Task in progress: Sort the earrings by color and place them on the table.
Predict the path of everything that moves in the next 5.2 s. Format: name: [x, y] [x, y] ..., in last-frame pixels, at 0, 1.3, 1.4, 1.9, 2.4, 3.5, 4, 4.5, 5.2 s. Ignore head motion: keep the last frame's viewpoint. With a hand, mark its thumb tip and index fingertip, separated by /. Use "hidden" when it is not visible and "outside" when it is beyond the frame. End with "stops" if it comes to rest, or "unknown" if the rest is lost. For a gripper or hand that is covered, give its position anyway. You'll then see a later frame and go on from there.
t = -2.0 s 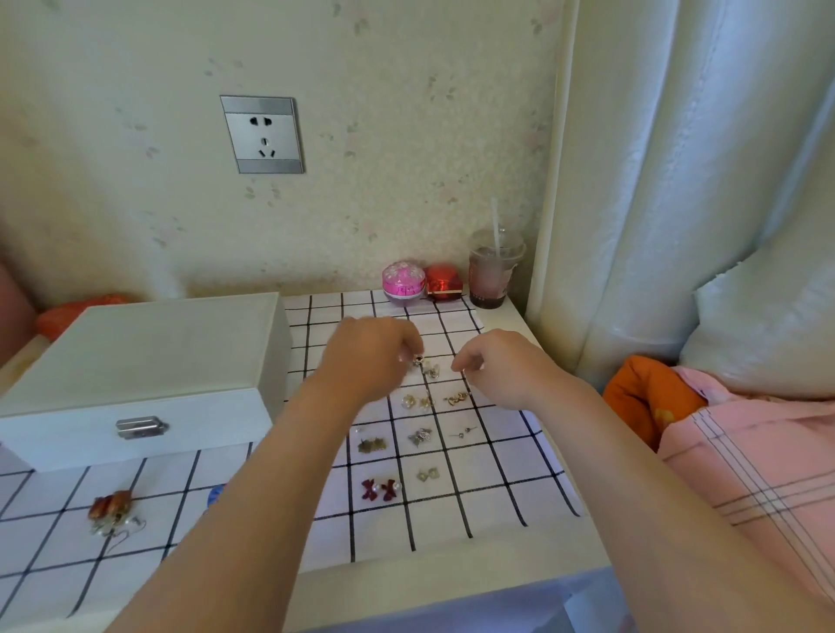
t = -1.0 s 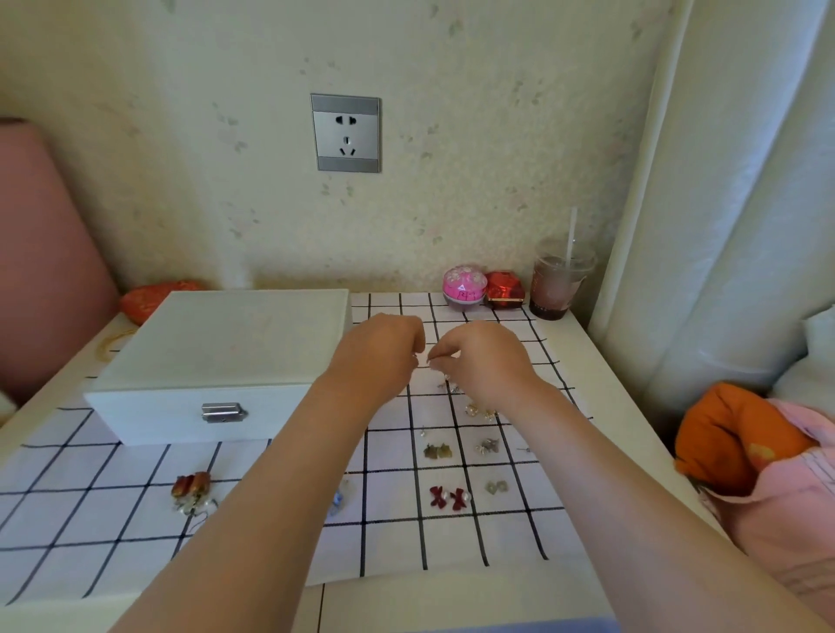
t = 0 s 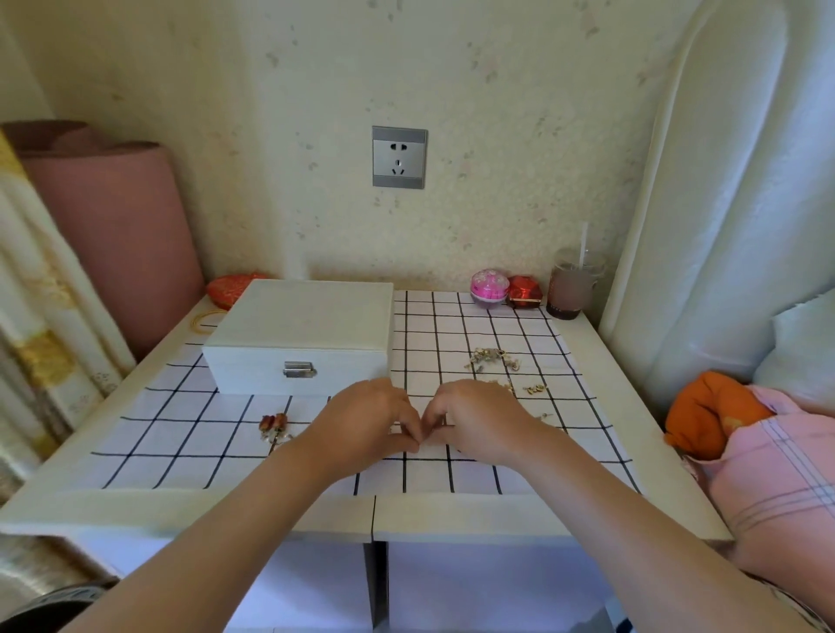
pale gold crystal earring: hidden hidden hidden hidden hidden hidden [492, 330] [555, 435] [555, 445]
pale gold crystal earring: hidden hidden hidden hidden hidden hidden [468, 344] [520, 391] [556, 422]
left hand: [421, 446]/[428, 441] [471, 354]/[475, 350] [474, 346]/[477, 344] [477, 354]/[479, 351] [486, 319]/[486, 311] [459, 378]/[463, 377] [473, 347]/[474, 341] [524, 391]/[525, 388] [564, 418]/[562, 406]
right hand: [425, 430]/[417, 431] [507, 340]/[499, 338] [507, 340]/[497, 336] [494, 347]/[489, 348] [492, 316]/[487, 316] [475, 347]/[473, 351] [498, 335]/[494, 331] [566, 442]/[559, 438] [583, 433]/[575, 427]

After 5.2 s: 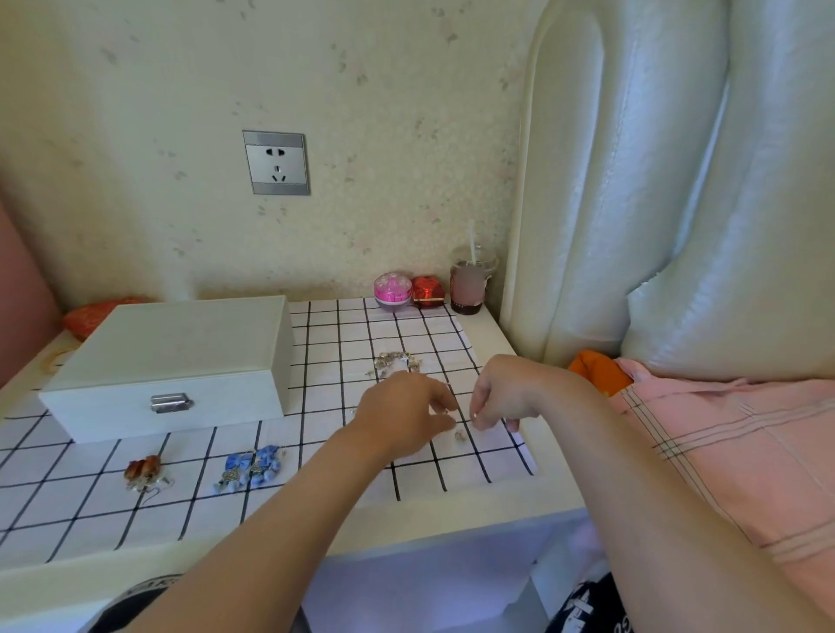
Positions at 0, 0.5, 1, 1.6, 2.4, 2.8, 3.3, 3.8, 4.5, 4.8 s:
pale gold crystal earring: [454, 418] [455, 438] [466, 441] stops
pale blue crystal earring: hidden hidden hidden hidden hidden [383, 332] [365, 368] [365, 386] stops
left hand: [457, 414]/[456, 402] [458, 432]/[456, 415] [387, 353]/[390, 348] [376, 346]/[385, 343] [379, 352]/[382, 346] [383, 337]/[391, 324] [363, 360]/[361, 362] [362, 373]/[364, 365] [359, 325]/[360, 323] [347, 355]/[356, 357]
right hand: [478, 425]/[472, 421] [485, 434]/[471, 431] [439, 359]/[431, 351] [400, 352]/[397, 354] [389, 344]/[385, 336] [393, 333]/[386, 328] [396, 345]/[382, 348] [390, 348]/[387, 351] [380, 337]/[375, 340] [381, 358]/[377, 358]

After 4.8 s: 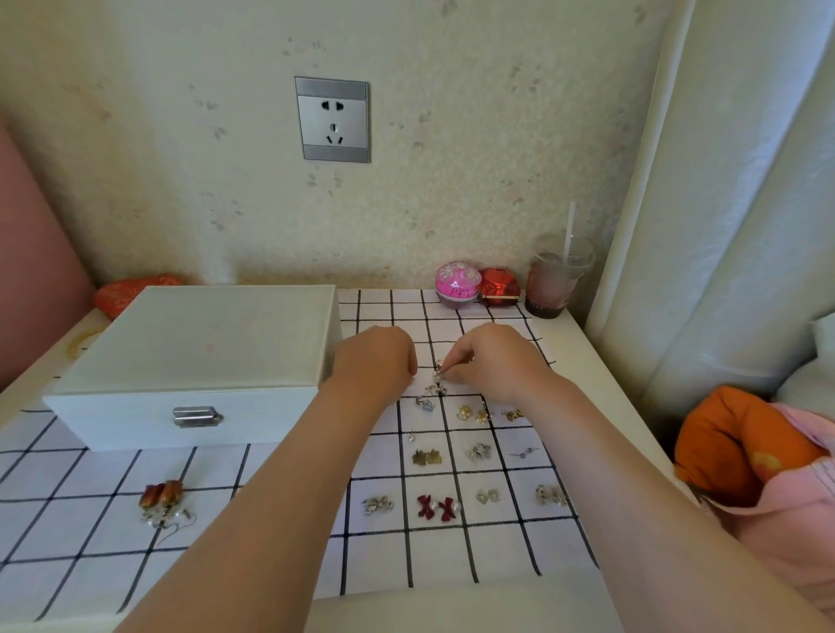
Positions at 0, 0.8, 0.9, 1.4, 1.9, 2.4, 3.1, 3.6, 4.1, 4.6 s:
silver flower earring: hidden hidden [425, 331] [391, 320] [374, 389] [338, 553] [302, 568] stops
silver wing earring: hidden hidden hidden [403, 371] [392, 388] [356, 553] [377, 563] stops
left hand: [405, 363]/[415, 366] [419, 345]/[438, 327] [427, 339]/[436, 325] [391, 323]/[402, 318] [367, 392]/[381, 385] [335, 569]/[341, 561] [336, 515]/[337, 499] [419, 379]/[426, 374] [436, 386]/[438, 371] [454, 336]/[455, 331]
right hand: [446, 370]/[441, 370] [432, 344]/[435, 325] [427, 339]/[432, 319] [409, 364]/[390, 357] [395, 385]/[386, 386] [369, 554]/[356, 565] [393, 514]/[363, 516] [484, 374]/[468, 363] [456, 367]/[449, 362] [445, 328]/[445, 345]

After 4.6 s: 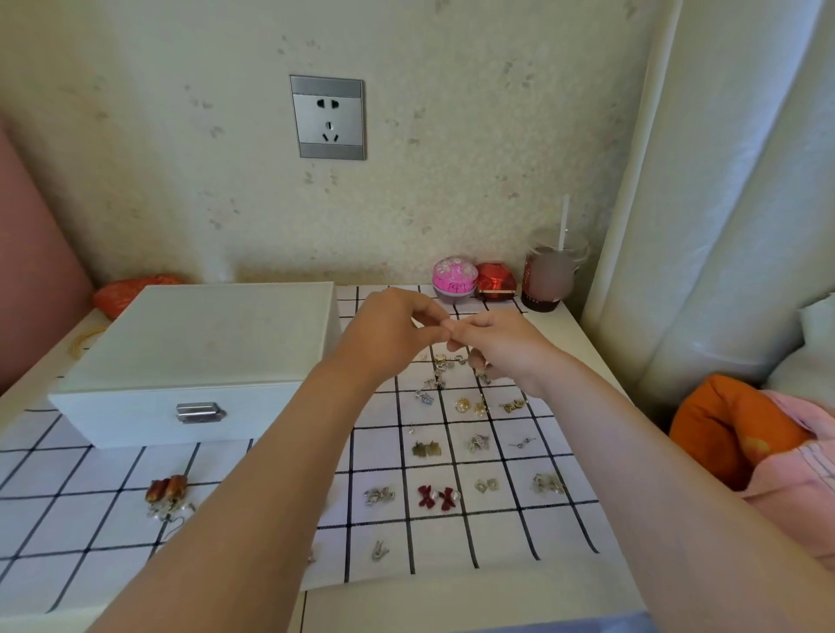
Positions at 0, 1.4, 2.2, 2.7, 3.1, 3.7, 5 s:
silver wing earring: hidden [394, 335] [336, 457] [288, 485] [326, 501] [374, 450] [383, 551]
small silver stud earring: hidden [413, 349] [360, 440] [358, 472] [387, 532] [434, 547] [434, 547]
left hand: [451, 330]/[452, 325] [395, 330]/[400, 328] [333, 467]/[337, 464] [283, 497]/[290, 492] [320, 519]/[333, 499] [376, 452]/[372, 406] [418, 415]/[433, 406]
right hand: [443, 322]/[442, 339] [418, 344]/[414, 349] [362, 441]/[358, 443] [355, 485]/[351, 480] [411, 545]/[379, 536] [376, 469]/[372, 454] [486, 394]/[479, 388]

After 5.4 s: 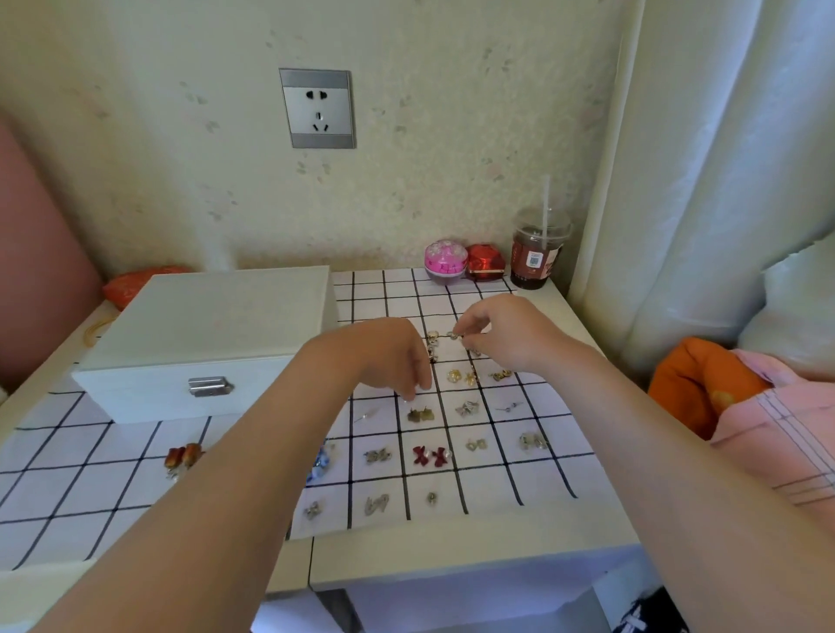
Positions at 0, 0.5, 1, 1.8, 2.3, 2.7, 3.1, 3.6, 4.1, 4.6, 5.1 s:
gold hoop earring: hidden hidden hidden hidden hidden hidden hidden [404, 321] [386, 314] [415, 351] [467, 471]
gold hoop earring: hidden hidden hidden hidden hidden hidden hidden hidden [393, 365] [419, 385] [502, 487]
left hand: [416, 395]/[429, 389] [397, 407]/[408, 400] [449, 328]/[459, 321] [417, 302]/[420, 292] [405, 320]/[416, 319] [395, 349]/[412, 355] [381, 355]/[404, 343] [402, 323]/[405, 307] [380, 302]/[386, 301] [412, 346]/[419, 342] [477, 466]/[482, 462]
right hand: [461, 338]/[450, 334] [493, 326]/[480, 323] [467, 323]/[460, 324] [430, 300]/[427, 287] [437, 327]/[428, 329] [440, 310]/[429, 310] [424, 328]/[412, 325] [413, 319]/[409, 305] [393, 363]/[388, 360] [418, 392]/[415, 384] [507, 496]/[501, 485]

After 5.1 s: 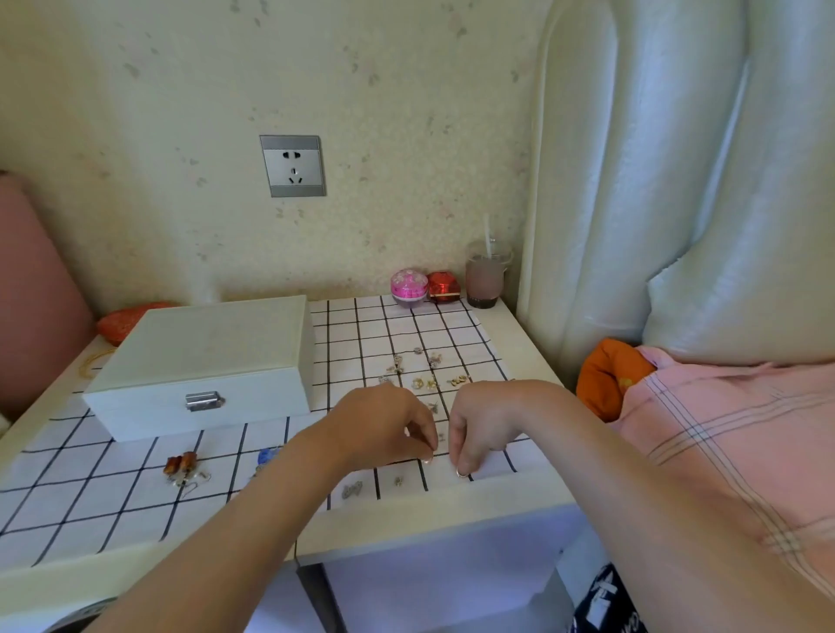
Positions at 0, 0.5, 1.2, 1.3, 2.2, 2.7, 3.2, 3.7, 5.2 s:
gold hoop earring: [428, 459] [441, 467] [441, 477] stops
left hand: [434, 450]/[438, 448] [445, 469]/[448, 459] [393, 346]/[400, 348] [390, 356]/[396, 359] [403, 309]/[412, 297] [388, 331]/[391, 337] [408, 334]/[412, 338] [379, 354]/[383, 352] [388, 353]/[400, 347]
right hand: [459, 474]/[455, 467] [459, 477]/[454, 470] [421, 340]/[411, 333] [413, 343]/[401, 336] [403, 302]/[402, 310] [415, 346]/[412, 342] [419, 321]/[414, 316] [394, 331]/[389, 328] [402, 373]/[391, 373]

